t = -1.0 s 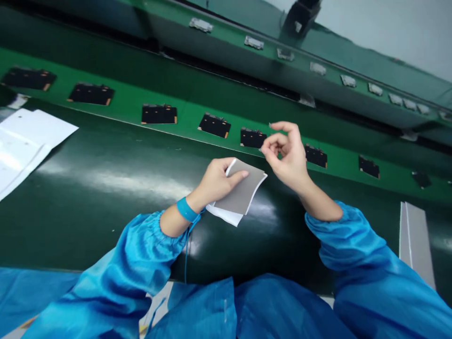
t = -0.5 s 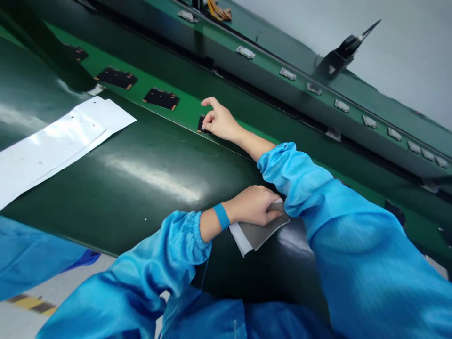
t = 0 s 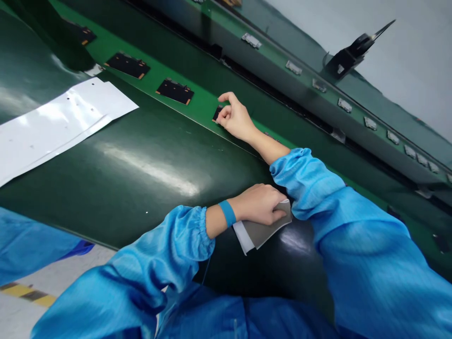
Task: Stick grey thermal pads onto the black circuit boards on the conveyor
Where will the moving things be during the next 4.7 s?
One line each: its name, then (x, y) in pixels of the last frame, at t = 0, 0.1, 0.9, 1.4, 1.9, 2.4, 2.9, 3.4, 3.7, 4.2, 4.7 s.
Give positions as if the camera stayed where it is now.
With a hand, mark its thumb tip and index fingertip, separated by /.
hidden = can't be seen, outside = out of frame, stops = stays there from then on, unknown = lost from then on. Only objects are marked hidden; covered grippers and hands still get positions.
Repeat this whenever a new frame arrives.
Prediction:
grey thermal pad sheets with white backing: (261, 224) (261, 224) (261, 225) (263, 227) (262, 227) (261, 227) (269, 208) (269, 201) (268, 201) (271, 206) (258, 224)
left hand: (281, 213)/(274, 212) (281, 213)/(274, 212) (280, 213)/(275, 212) (282, 216)/(276, 215) (283, 215)/(281, 210) (283, 214)/(280, 212) (284, 192)/(273, 194) (284, 188)/(271, 187) (284, 187)/(271, 186) (284, 190)/(272, 194) (277, 212)/(273, 213)
right hand: (218, 122)/(215, 102) (218, 121)/(216, 103) (230, 128)/(229, 117) (225, 117)/(230, 106) (196, 116)/(198, 115) (206, 123)/(205, 120) (283, 168)/(281, 174) (292, 190)/(292, 192) (295, 188)/(293, 187) (292, 167)/(301, 158) (210, 121)/(212, 108)

